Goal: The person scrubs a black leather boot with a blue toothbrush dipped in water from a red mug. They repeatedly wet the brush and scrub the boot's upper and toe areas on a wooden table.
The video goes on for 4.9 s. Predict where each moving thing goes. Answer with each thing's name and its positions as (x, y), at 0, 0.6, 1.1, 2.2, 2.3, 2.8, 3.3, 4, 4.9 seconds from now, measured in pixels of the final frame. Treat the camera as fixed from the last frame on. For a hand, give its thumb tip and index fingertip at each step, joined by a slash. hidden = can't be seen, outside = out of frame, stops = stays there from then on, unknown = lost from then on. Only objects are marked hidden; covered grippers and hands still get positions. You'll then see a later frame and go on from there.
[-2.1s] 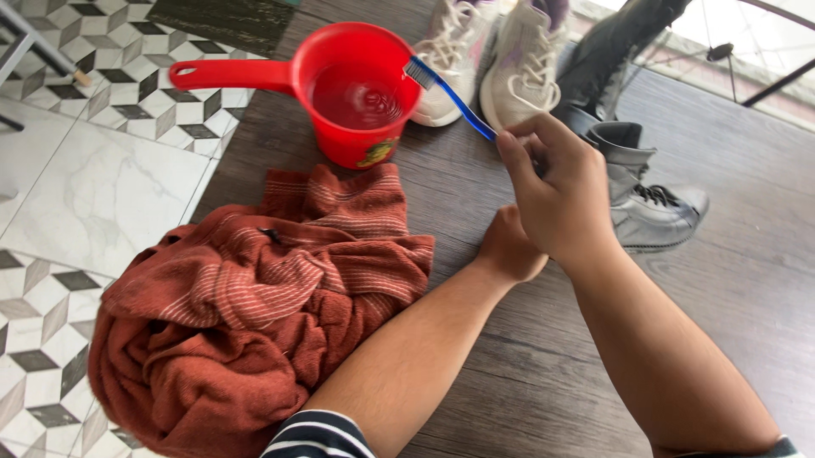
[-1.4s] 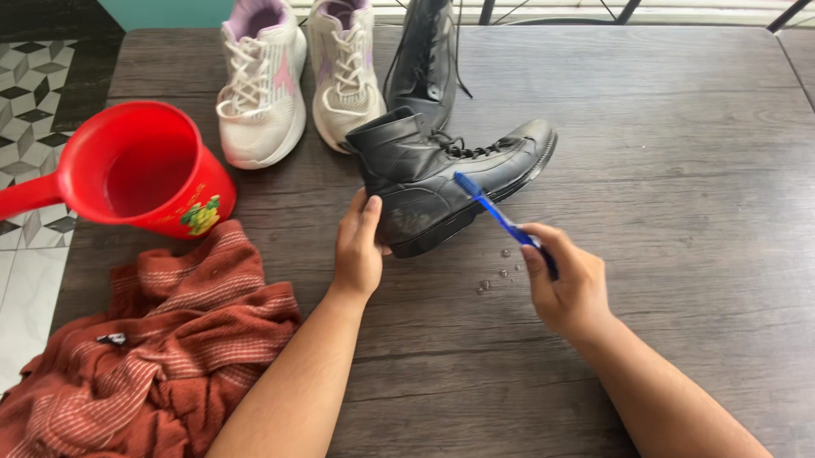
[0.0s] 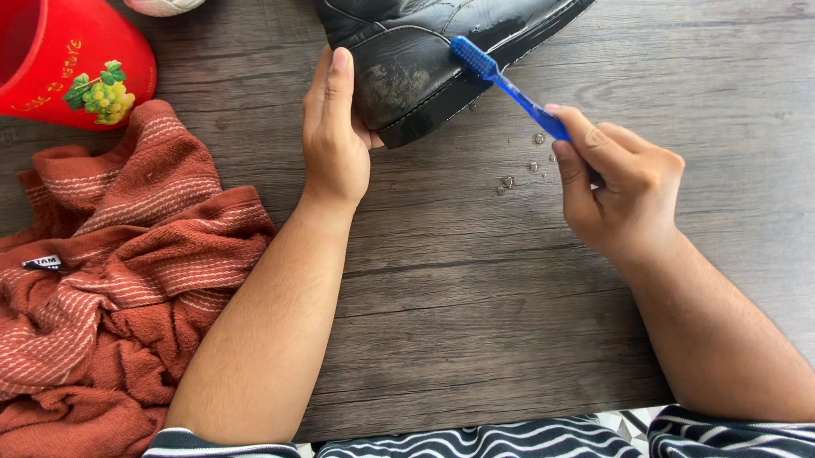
blue toothbrush: (522, 102) (547, 71) (531, 92) (525, 106) (537, 90) (529, 103) (539, 86) (576, 76) (580, 141)
black leather boot: (439, 38) (451, 42) (458, 41) (467, 46) (466, 47) (467, 44) (462, 29) (476, 48) (483, 70)
left hand: (338, 54)/(376, 41) (348, 56)/(380, 48) (353, 67)/(383, 53) (375, 84)/(387, 48) (373, 83)/(389, 53) (372, 81)/(391, 58) (351, 64)/(381, 36) (375, 73)/(377, 35) (375, 97)/(372, 48)
right hand: (562, 137)/(552, 113) (582, 110)/(573, 85) (572, 126)/(557, 106) (566, 137)/(550, 120) (579, 128)/(565, 114) (573, 137)/(559, 117) (580, 122)/(566, 106) (618, 122)/(609, 100) (605, 185)/(598, 155)

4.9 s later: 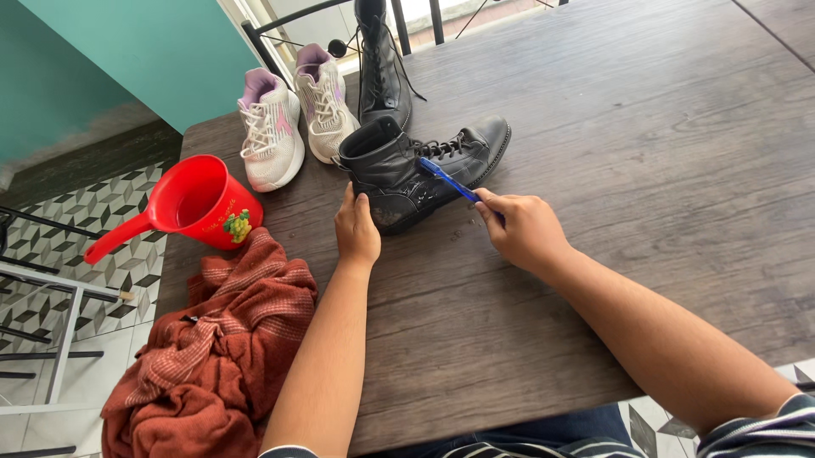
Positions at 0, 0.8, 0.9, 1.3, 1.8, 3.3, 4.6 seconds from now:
blue toothbrush: (458, 187) (460, 222) (454, 228) (449, 183) (442, 175) (429, 197) (421, 198)
black leather boot: (414, 174) (424, 183) (422, 180) (412, 169) (413, 156) stops
left hand: (357, 194)/(358, 178) (371, 208)/(364, 193) (366, 202)/(363, 191) (357, 186)/(358, 182) (354, 173)/(360, 168) (354, 171)/(368, 182) (362, 171)/(371, 173)
right hand: (481, 205)/(476, 193) (486, 234)/(477, 218) (482, 236)/(469, 222) (478, 194)/(467, 179) (468, 187)/(459, 175) (456, 200)/(447, 191) (446, 203)/(438, 194)

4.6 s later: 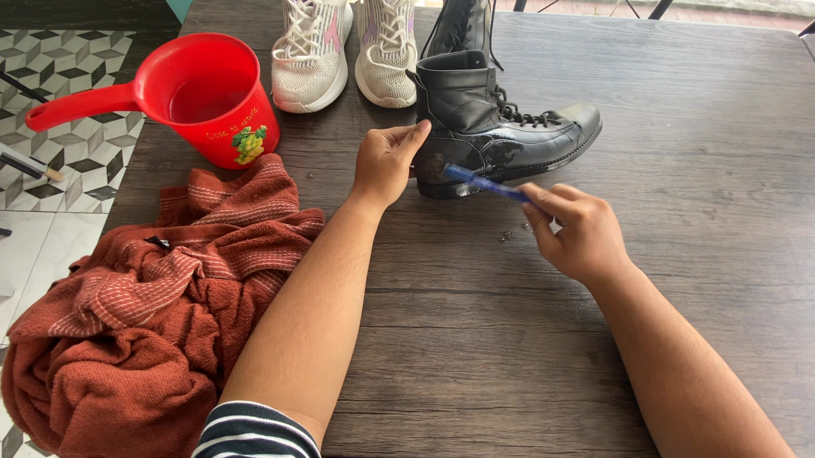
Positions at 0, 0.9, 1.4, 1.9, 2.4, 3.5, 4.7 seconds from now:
blue toothbrush: (497, 188) (493, 193) (513, 179) (515, 175) (510, 182) (506, 189) (520, 179)
left hand: (419, 129)/(425, 135) (420, 127)/(424, 131) (432, 124)/(439, 128) (432, 126)/(437, 123) (435, 127)/(439, 122) (419, 128)/(425, 129) (407, 125)/(417, 130)
right hand: (526, 204)/(520, 191) (523, 208)/(516, 196) (536, 197)/(530, 183) (539, 195)/(535, 180) (537, 204)/(532, 191) (534, 209)/(527, 195) (544, 203)/(540, 187)

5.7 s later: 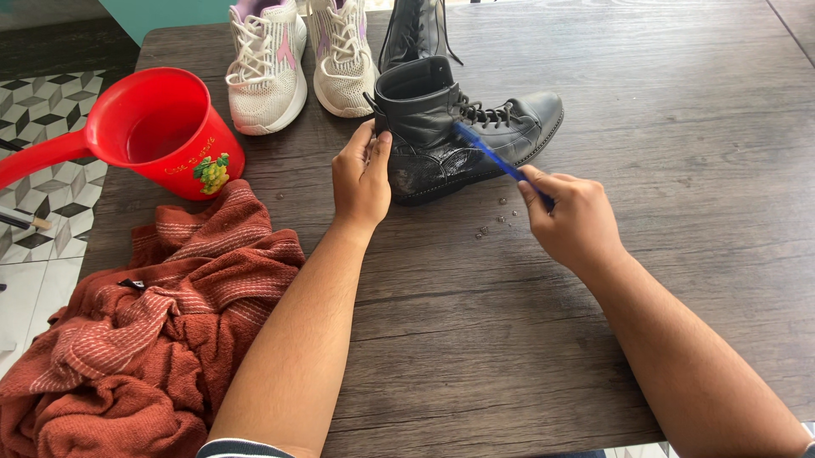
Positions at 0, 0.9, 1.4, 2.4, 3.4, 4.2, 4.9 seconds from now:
blue toothbrush: (499, 162) (474, 179) (471, 151) (456, 151) (471, 126) (489, 137) (496, 137)
black leather boot: (452, 140) (450, 144) (449, 163) (442, 162) (443, 156) stops
left hand: (380, 136)/(389, 129) (387, 122)/(399, 148) (387, 120)/(401, 156) (385, 119)/(395, 161) (370, 120)/(394, 154) (367, 123)/(392, 149) (372, 112)/(356, 159)
right hand: (523, 185)/(517, 169) (512, 174)/(498, 164) (512, 146)/(501, 140) (493, 147)/(482, 143) (507, 131)/(495, 124) (522, 138)/(511, 134) (535, 133)/(526, 125)

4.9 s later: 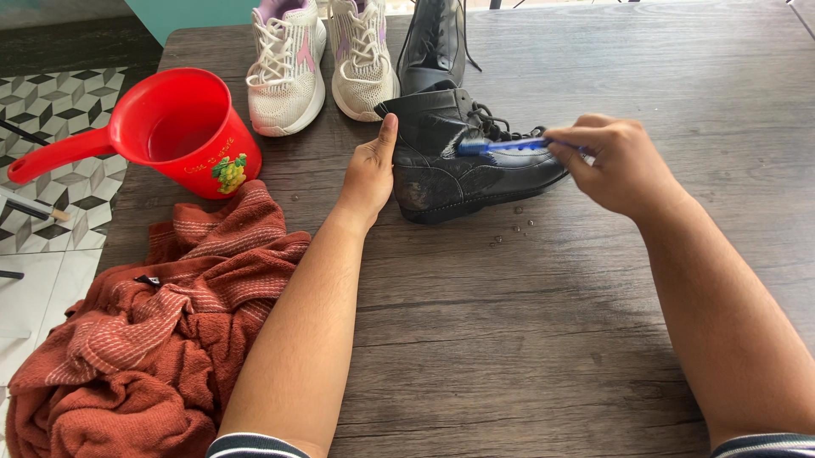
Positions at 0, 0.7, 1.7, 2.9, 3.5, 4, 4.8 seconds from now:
blue toothbrush: (516, 145) (498, 132) (462, 136) (459, 106) (457, 107) (457, 107) (477, 101)
left hand: (392, 117)/(374, 163) (388, 126)/(404, 162) (386, 120)/(419, 149) (381, 118)/(391, 164) (386, 128)/(415, 140) stops
right hand: (556, 142)/(547, 133) (532, 142)/(523, 135) (502, 132)/(490, 125) (499, 111)/(489, 100) (498, 112)/(484, 102) (494, 109)/(483, 102) (513, 109)/(502, 103)

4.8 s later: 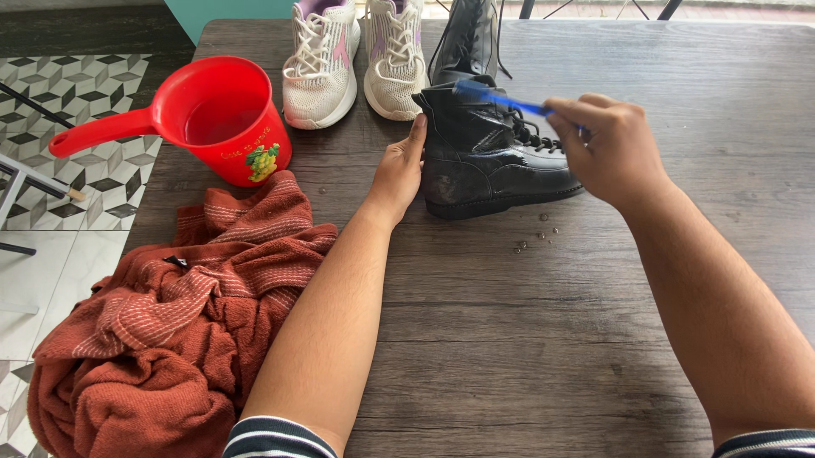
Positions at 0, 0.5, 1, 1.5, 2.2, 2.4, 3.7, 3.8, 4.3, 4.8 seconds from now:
blue toothbrush: (516, 104) (515, 116) (499, 121) (487, 111) (521, 115) (529, 104) (529, 105) (522, 114) (537, 119) (547, 121)
right hand: (552, 115)/(541, 108) (550, 123)/(537, 115) (537, 124)/(523, 116) (527, 117)/(515, 107) (555, 123)/(543, 115) (564, 117)/(554, 107) (564, 114)/(553, 109) (555, 121)/(543, 117) (569, 125)/(560, 120) (580, 129)/(570, 125)

